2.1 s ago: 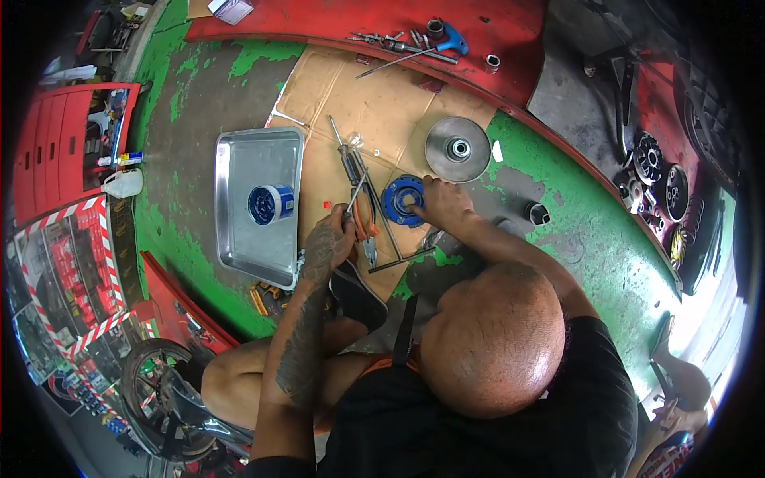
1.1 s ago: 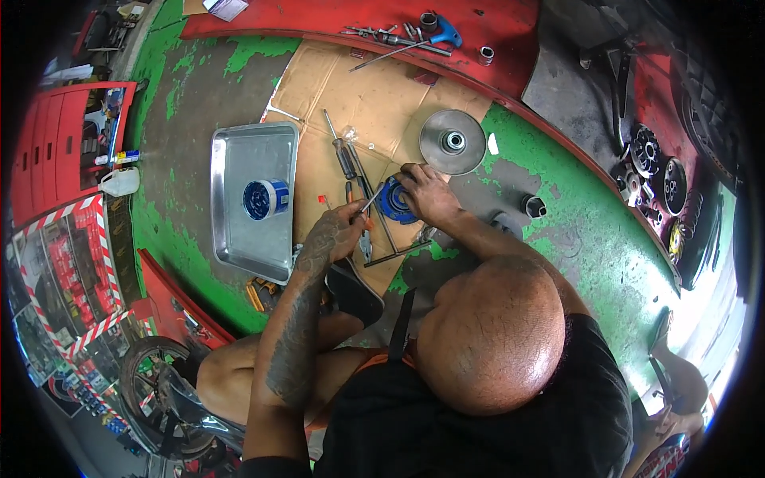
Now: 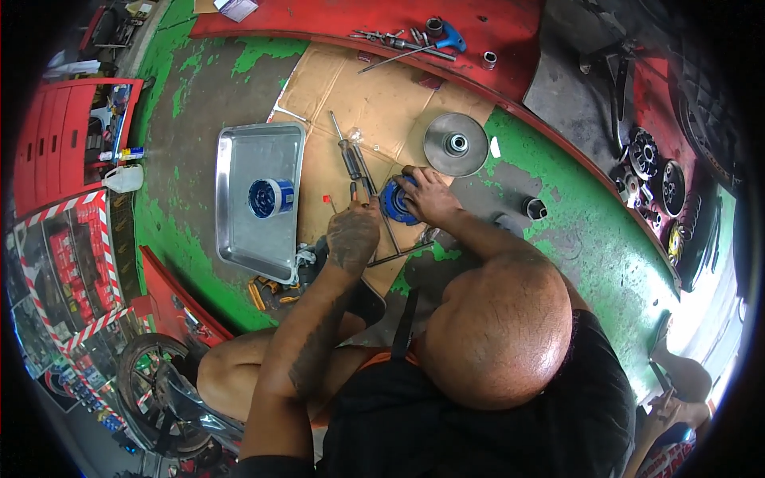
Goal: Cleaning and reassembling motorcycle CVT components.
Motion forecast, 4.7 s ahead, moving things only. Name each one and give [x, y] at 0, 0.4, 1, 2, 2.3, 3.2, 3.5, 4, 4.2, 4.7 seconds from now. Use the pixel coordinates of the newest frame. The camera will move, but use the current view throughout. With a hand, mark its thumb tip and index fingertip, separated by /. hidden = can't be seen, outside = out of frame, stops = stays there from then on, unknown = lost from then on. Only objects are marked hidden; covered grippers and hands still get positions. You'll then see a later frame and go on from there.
large dark-handled screwdriver: [373, 202] [373, 199] [379, 209] [379, 197] [392, 198] [339, 212] [326, 207] [305, 200] stops
left hand: [370, 217]/[367, 197] [372, 216]/[372, 198] [375, 222]/[377, 208] [380, 208]/[382, 201] [385, 218]/[387, 201] [375, 212]/[365, 197] [329, 197]/[323, 195] [392, 185]/[388, 179] [393, 183]/[388, 173] [385, 169]/[379, 165]
right hand: [407, 200]/[399, 176] [415, 194]/[404, 175] [420, 223]/[415, 180] [412, 191]/[409, 179] [415, 188]/[413, 177] [428, 165]/[429, 158] [432, 195]/[431, 185] [465, 219]/[458, 229] [469, 210]/[463, 217] [466, 219]/[464, 208]

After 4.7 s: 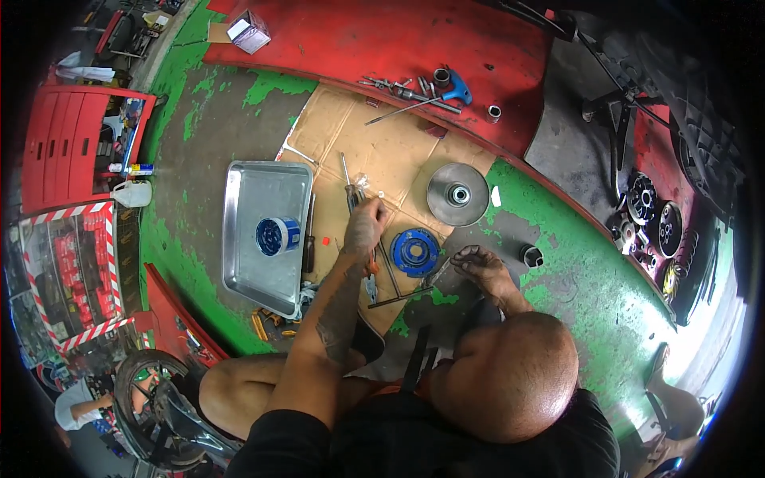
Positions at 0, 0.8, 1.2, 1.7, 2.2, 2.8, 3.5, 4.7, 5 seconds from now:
left hand: [389, 214]/[383, 209] [434, 215]/[437, 208] [404, 219]/[420, 221] [423, 195]/[420, 203] [404, 216]/[408, 223] [405, 220]/[408, 227] [406, 221]/[408, 229] [409, 219]/[413, 228] [410, 188]/[427, 193]
right hand: [464, 266]/[463, 255] [446, 226]/[434, 218] [425, 254]/[413, 240] [463, 183]/[448, 181] [455, 183]/[443, 182] [450, 176]/[450, 161] [461, 178]/[452, 168] [466, 178]/[462, 170] [434, 222]/[430, 202]

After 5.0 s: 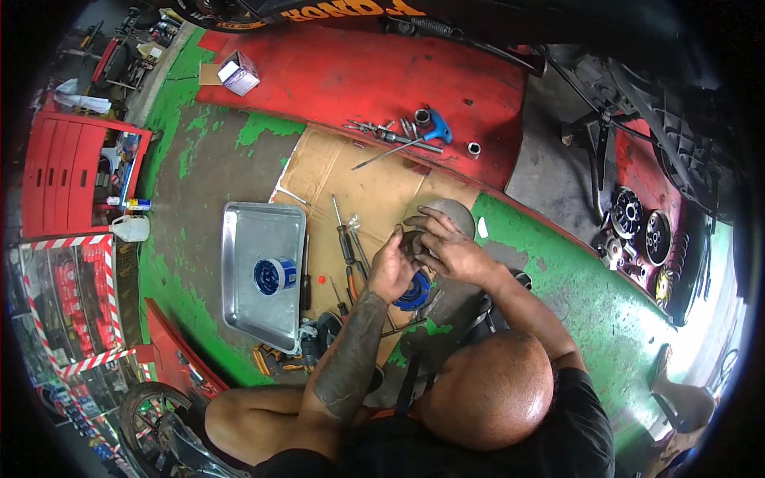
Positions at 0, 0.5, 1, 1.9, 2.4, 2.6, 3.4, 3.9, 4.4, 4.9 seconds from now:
blue ring plate: [411, 289] [411, 289] [411, 289] [411, 289] [411, 289] [411, 289] [400, 284] [399, 274] [522, 170] [627, 226]
left hand: [399, 228]/[416, 232] [345, 132]/[344, 138] [332, 128]/[338, 115] [325, 283]/[323, 281] [313, 280]/[315, 284] [325, 289]/[321, 291] [346, 306]/[338, 297] [340, 302]/[335, 294] stops
right hand: [423, 260]/[418, 241] [440, 283]/[437, 274] [454, 300]/[451, 288] [567, 265]/[570, 245] [519, 324]/[526, 303] [486, 350]/[489, 331] [399, 308]/[398, 266] [402, 297]/[396, 243] [503, 188]/[544, 141] [613, 212]/[644, 196]

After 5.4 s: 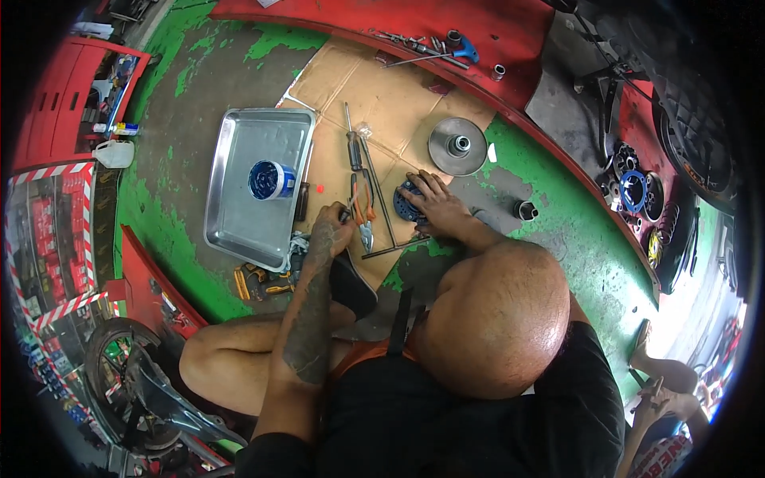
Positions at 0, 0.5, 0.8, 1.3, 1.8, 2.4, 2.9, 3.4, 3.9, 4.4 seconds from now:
small red-handled screwdriver: [347, 210] [385, 221] [391, 216] [397, 212] [401, 214] [383, 206] [373, 195] [384, 202] stops
left hand: [349, 219]/[341, 207] [383, 237]/[386, 223] [383, 235]/[387, 222] [384, 234]/[383, 222] [383, 236]/[382, 222] [379, 221]/[375, 214] [365, 214]/[365, 202] [371, 221]/[374, 213] [368, 218]/[376, 210] [363, 215]/[376, 205]

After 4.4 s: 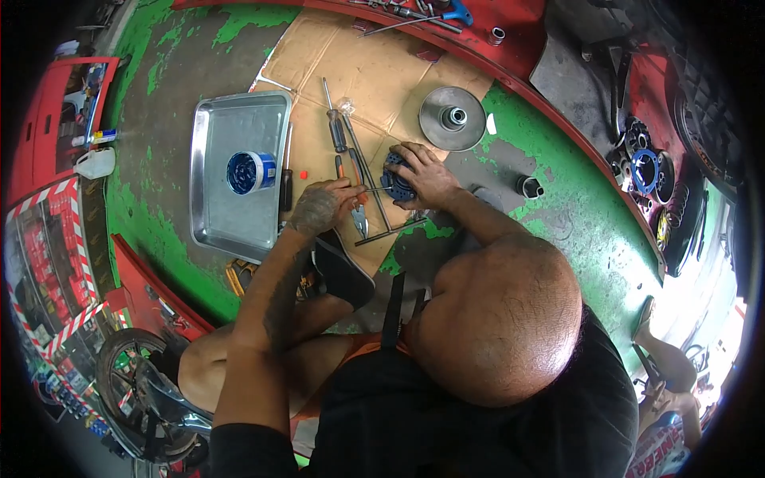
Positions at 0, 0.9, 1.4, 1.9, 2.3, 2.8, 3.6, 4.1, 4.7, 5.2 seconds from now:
small red-handled screwdriver: [367, 191] [363, 191] [371, 188] [371, 190] [366, 188] [370, 190] [309, 192] [306, 200] stops
blue clutch shoe assembly: [400, 178] [396, 171] [402, 174] [400, 173] [401, 174] [403, 177] [404, 169] [408, 170] [417, 167] [416, 167]
left hand: [352, 200]/[365, 188] [355, 202]/[355, 193] [366, 199]/[368, 186] [364, 201]/[370, 188] [356, 200]/[367, 186] [360, 204]/[369, 188] [312, 203]/[305, 192] [400, 186]/[403, 175] [418, 169]/[420, 165] [426, 168]/[414, 162]
right hand: [403, 200]/[389, 164] [411, 211]/[383, 169] [401, 199]/[387, 155] [403, 198]/[386, 157] [406, 199]/[387, 158] [407, 200]/[388, 158] [404, 173]/[405, 164] [453, 159]/[442, 146] [479, 144]/[486, 129] [494, 145]/[488, 139]

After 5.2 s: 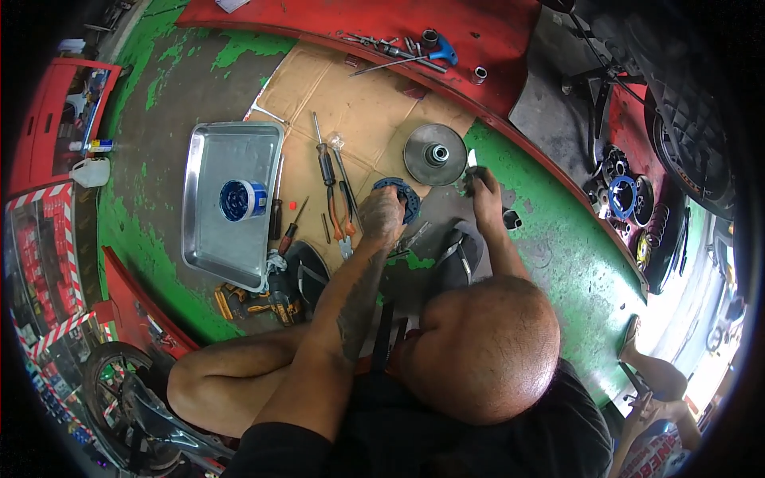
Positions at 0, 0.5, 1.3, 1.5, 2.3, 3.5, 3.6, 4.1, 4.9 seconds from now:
left hand: [405, 201]/[394, 195] [437, 213]/[433, 204] [220, 243]/[193, 209] [233, 247]/[211, 212] [218, 249]/[208, 230] [197, 254]/[191, 228] [197, 253]/[191, 228] [202, 244]/[181, 212] [212, 263]/[192, 232]
right hand: [471, 178]/[466, 172] [430, 196]/[413, 201] [225, 171]/[211, 165] [252, 170]/[238, 165] [236, 207]/[224, 198] [248, 215]/[251, 207] [246, 215]/[250, 208] [257, 213]/[252, 203] [233, 238]/[246, 230]

